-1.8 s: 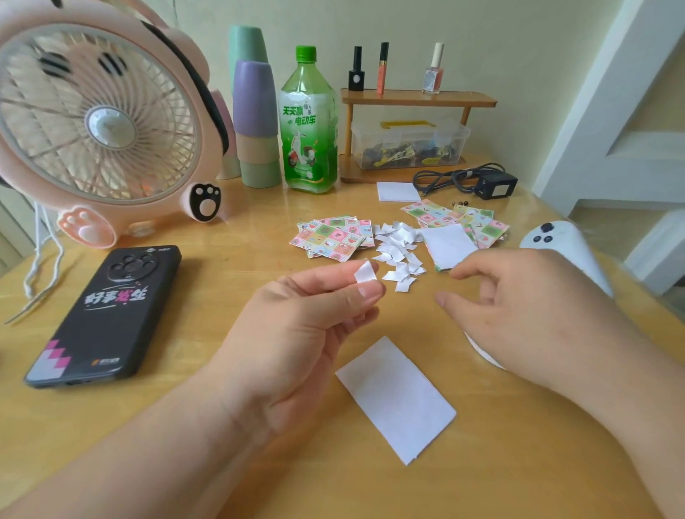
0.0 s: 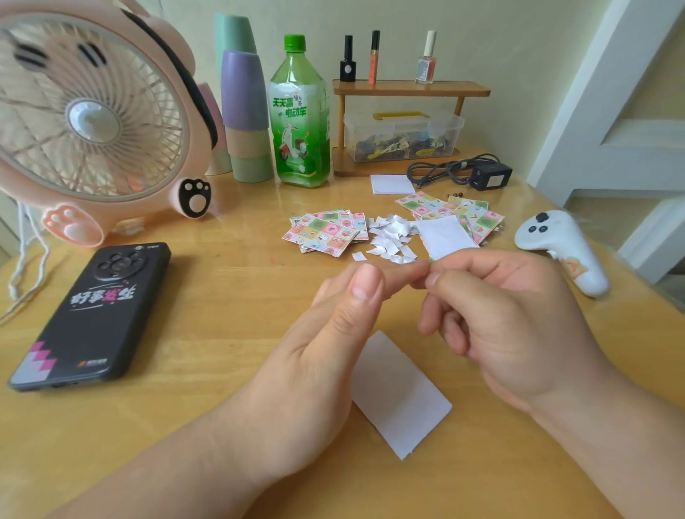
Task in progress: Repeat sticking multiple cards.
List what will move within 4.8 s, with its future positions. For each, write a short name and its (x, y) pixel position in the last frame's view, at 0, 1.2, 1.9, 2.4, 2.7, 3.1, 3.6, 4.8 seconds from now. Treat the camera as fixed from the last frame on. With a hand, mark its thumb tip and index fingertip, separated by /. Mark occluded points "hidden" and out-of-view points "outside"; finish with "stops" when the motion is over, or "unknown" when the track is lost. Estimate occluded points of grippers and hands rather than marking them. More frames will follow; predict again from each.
white-backed patterned paper card: (399, 394) (399, 394) (399, 394) (399, 394) (399, 394) (391, 394) (390, 391) (434, 286)
small piece of white tape: hidden (420, 282) (389, 311) (417, 270) hidden hidden hidden hidden
right hand: (432, 285)/(413, 301) (419, 289)/(423, 299) (401, 308)/(403, 318) (425, 275)/(421, 274) (410, 297)/(405, 277) (364, 367)/(378, 313) (380, 356)/(368, 303) (417, 290)/(440, 313)

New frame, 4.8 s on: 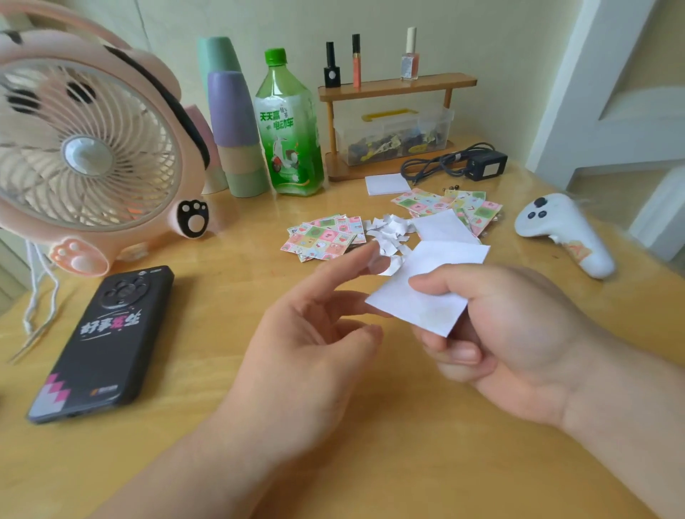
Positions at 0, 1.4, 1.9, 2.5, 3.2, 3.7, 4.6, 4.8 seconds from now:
white-backed patterned paper card: (428, 286) (426, 287) (440, 300) (446, 300) (418, 272) (414, 253) (374, 318) (367, 315)
left hand: (375, 338)/(382, 253) (392, 316)/(408, 296) (410, 324)/(427, 322) (401, 311)/(424, 306) (394, 350)/(436, 218) (379, 308)/(312, 210) (353, 307)/(354, 270) (349, 334)/(362, 276)
right hand: (413, 290)/(436, 313) (412, 295)/(440, 311) (399, 270)/(430, 328) (420, 305)/(437, 326) (408, 289)/(388, 300) (408, 310)/(409, 324) (384, 378)/(409, 352) (406, 335)/(434, 317)

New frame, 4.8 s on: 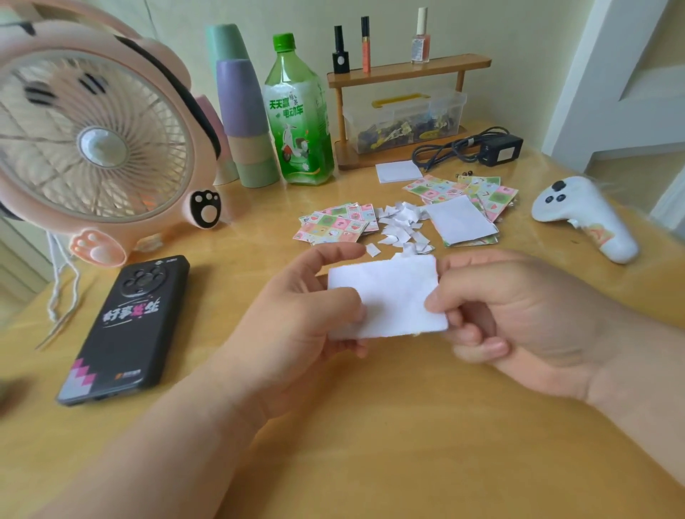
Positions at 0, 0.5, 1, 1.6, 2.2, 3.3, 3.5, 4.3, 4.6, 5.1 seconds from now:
white-backed patterned paper card: (385, 297) (398, 349) (381, 339) (384, 331) (367, 304) (409, 367) stops
roll of white double-sided tape: (539, 284) (539, 284) (539, 284) (539, 284) (539, 284) (539, 284) (539, 284) (436, 304) (421, 310) (427, 319)
left hand: (366, 318)/(377, 261) (408, 333)/(404, 327) (391, 325)/(397, 308) (398, 322)/(409, 305) (387, 295)/(364, 258) (390, 295)/(359, 237) (383, 269)/(362, 278) (402, 275)/(391, 250) (395, 281)/(399, 277) (403, 289)/(390, 235)
right hand: (423, 318)/(453, 300) (406, 279)/(402, 282) (439, 328)/(410, 297) (427, 318)/(432, 283) (390, 321)/(409, 316) (471, 252)/(464, 262) (476, 274)/(468, 265) (420, 290)/(406, 265) (404, 297)/(393, 257) (400, 279)/(416, 287)

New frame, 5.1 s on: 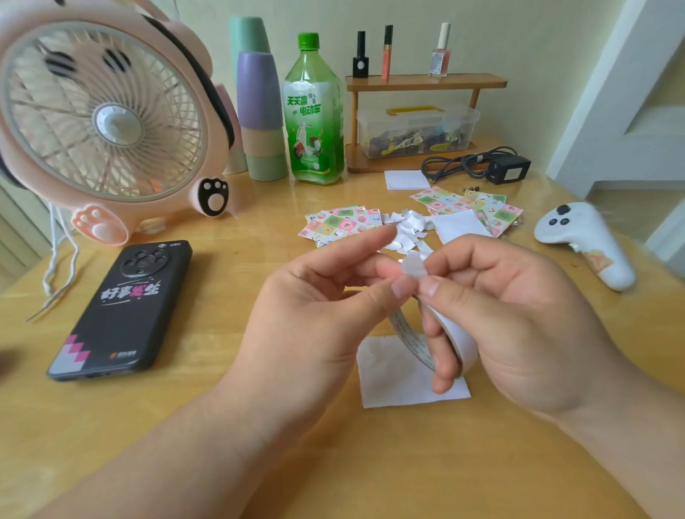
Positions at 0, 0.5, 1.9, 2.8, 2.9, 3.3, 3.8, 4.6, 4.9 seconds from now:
roll of white double-sided tape: (433, 326) (436, 328) hidden (503, 348) stops
small piece of white tape: (413, 265) hidden hidden hidden hidden (397, 269) (439, 260) (429, 265) (422, 273)
left hand: (412, 294)/(403, 240) (400, 268)/(419, 257) (347, 246)/(345, 244) (395, 270)/(405, 282) (392, 270)/(401, 288) (406, 284)/(406, 277) (337, 242)/(425, 268) (339, 243)/(430, 261) (334, 231)/(402, 250)
right hand: (409, 285)/(426, 294) (412, 278)/(402, 292) (404, 289)/(405, 306) (437, 280)/(452, 276) (432, 281)/(443, 287) (409, 318)/(418, 336) (409, 271)/(421, 311) (426, 274)/(418, 289) (440, 282)/(436, 293)

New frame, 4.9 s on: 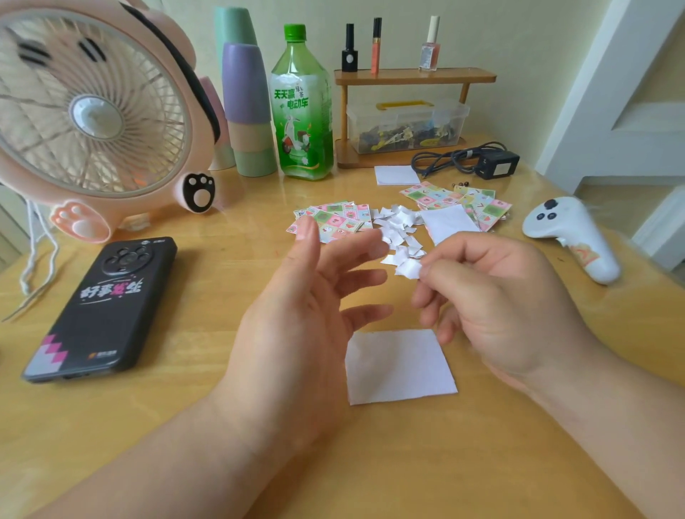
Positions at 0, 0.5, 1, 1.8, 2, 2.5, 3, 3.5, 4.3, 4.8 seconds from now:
white-backed patterned paper card: (399, 366) (399, 366) (398, 367) (414, 328) (424, 343) (421, 332) (454, 339) (462, 336) (465, 337) (492, 331)
left hand: (317, 226)/(388, 244) (377, 295)/(374, 262) (375, 317)/(379, 264) (404, 319)/(390, 268) (392, 309)/(373, 257) (384, 302)/(370, 261) (388, 310)/(389, 253) (372, 321)/(404, 270) (399, 304)/(414, 288) (426, 315)/(437, 312)
right hand: (426, 277)/(422, 288) (431, 256)/(429, 243) (401, 362)/(389, 290) (413, 292)/(405, 274) (404, 299)/(392, 278) (384, 291)/(399, 277) (411, 308)/(387, 305) (422, 292)/(382, 297) (423, 291)/(397, 297) (439, 320)/(440, 345)

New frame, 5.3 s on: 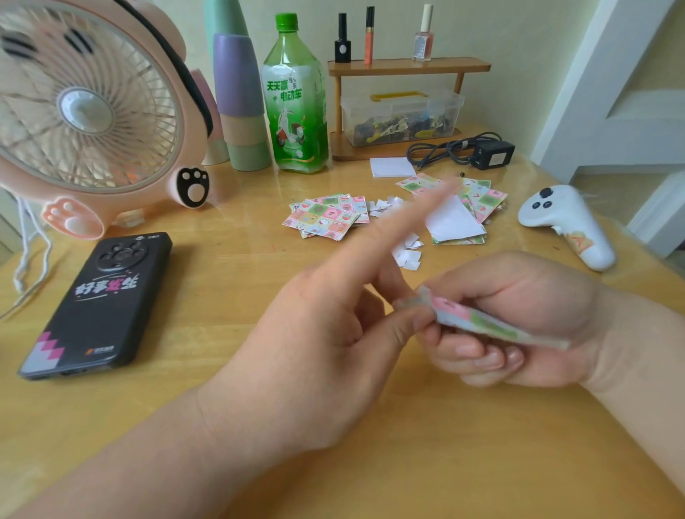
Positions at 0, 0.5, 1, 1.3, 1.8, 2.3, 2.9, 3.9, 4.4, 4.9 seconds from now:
white-backed patterned paper card: (487, 324) (462, 325) (442, 345) (432, 391) (439, 343) (446, 337) (435, 319) (423, 306) (404, 353) (404, 353)
roll of white double-sided tape: (479, 330) (479, 330) (479, 330) (479, 330) (479, 330) (479, 330) (479, 330) (479, 330) (479, 330) (492, 317)
left hand: (423, 305)/(457, 207) (383, 312)/(402, 156) (367, 328)/(341, 167) (335, 297)/(316, 142) (375, 269)/(392, 281) (380, 294)/(408, 281) (369, 345)/(416, 283) (348, 299)/(367, 276) (320, 215)/(332, 275) (348, 231)/(344, 296)
right hand: (417, 322)/(431, 342) (423, 305)/(407, 305) (408, 334)/(428, 321) (404, 366)/(425, 371) (416, 335)/(408, 335) (409, 337)/(384, 327) (396, 303)/(388, 306) (395, 294)/(402, 261) (413, 274)/(399, 241) (450, 319)/(440, 252)

